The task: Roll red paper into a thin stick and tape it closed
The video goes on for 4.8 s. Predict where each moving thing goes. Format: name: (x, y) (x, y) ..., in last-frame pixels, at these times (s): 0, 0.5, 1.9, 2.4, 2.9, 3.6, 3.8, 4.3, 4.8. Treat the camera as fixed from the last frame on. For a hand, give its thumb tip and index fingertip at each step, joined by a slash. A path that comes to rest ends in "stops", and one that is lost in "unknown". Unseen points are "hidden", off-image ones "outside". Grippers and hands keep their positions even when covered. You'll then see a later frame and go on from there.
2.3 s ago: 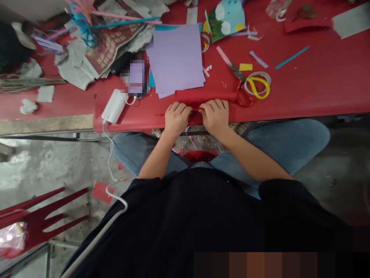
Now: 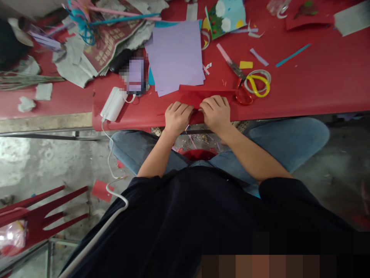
right hand: (201, 108)/(199, 107) (200, 108)/(200, 108) (201, 108)/(201, 106) (200, 108)/(202, 108) (201, 108)/(202, 109) (201, 108)/(202, 108) (200, 109)/(202, 107) (202, 107)/(203, 108) (212, 101)/(207, 102)

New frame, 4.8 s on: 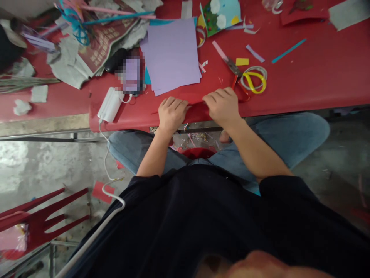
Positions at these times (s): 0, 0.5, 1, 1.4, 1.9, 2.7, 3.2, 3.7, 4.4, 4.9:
red paper sheet: (196, 103) (193, 99) (194, 108) (194, 108) (195, 110) (196, 111) (196, 111) (199, 81) (179, 94) (212, 87)
left hand: (188, 105)/(187, 105) (180, 105)/(178, 104) (188, 110)/(189, 109) (191, 112)/(190, 110) (191, 113)/(190, 110) (191, 113)/(191, 110) (192, 113)/(192, 110) (184, 103)/(180, 105) (182, 114)/(182, 104) (178, 109)/(175, 101)
right hand: (209, 98)/(205, 100) (234, 84)/(235, 77) (203, 106)/(198, 107) (200, 107)/(199, 107) (200, 108)/(200, 110) (201, 109)/(201, 109) (203, 109)/(200, 110) (212, 111)/(219, 96) (207, 110)/(211, 108) (270, 65)/(271, 60)

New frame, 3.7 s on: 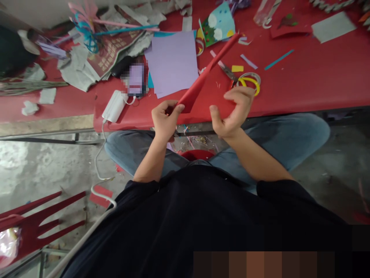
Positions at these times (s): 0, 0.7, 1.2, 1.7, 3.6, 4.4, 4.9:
red paper sheet: (198, 83) (180, 95) (210, 89) (225, 86) hidden (195, 121) (195, 128)
left hand: (184, 103)/(181, 105) (182, 112)/(182, 104) (178, 109)/(176, 102) (177, 105)/(174, 104) (166, 103)/(154, 91) (187, 133)/(186, 130) (187, 137)/(186, 132)
right hand: (210, 110)/(216, 97) (205, 109)/(209, 108) (261, 71)/(262, 66) (283, 63)/(285, 60) unknown

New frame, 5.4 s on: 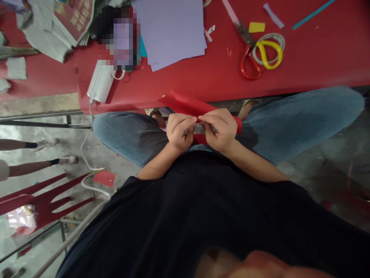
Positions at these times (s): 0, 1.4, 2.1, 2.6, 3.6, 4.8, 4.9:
red paper sheet: (198, 109) (199, 104) (199, 97) (197, 97) (193, 51) (221, 37) (227, 45)
left hand: (194, 124)/(196, 120) (195, 121)/(196, 120) (195, 118)/(196, 118) (196, 118)/(196, 117) (190, 128)/(195, 123) (206, 72)/(208, 44) (206, 74)/(210, 49)
right hand: (204, 122)/(199, 119) (204, 121)/(197, 116) (201, 121)/(196, 117) (202, 120)/(195, 116) (221, 41)/outside (215, 71)/(203, 65) (215, 71)/(204, 65)

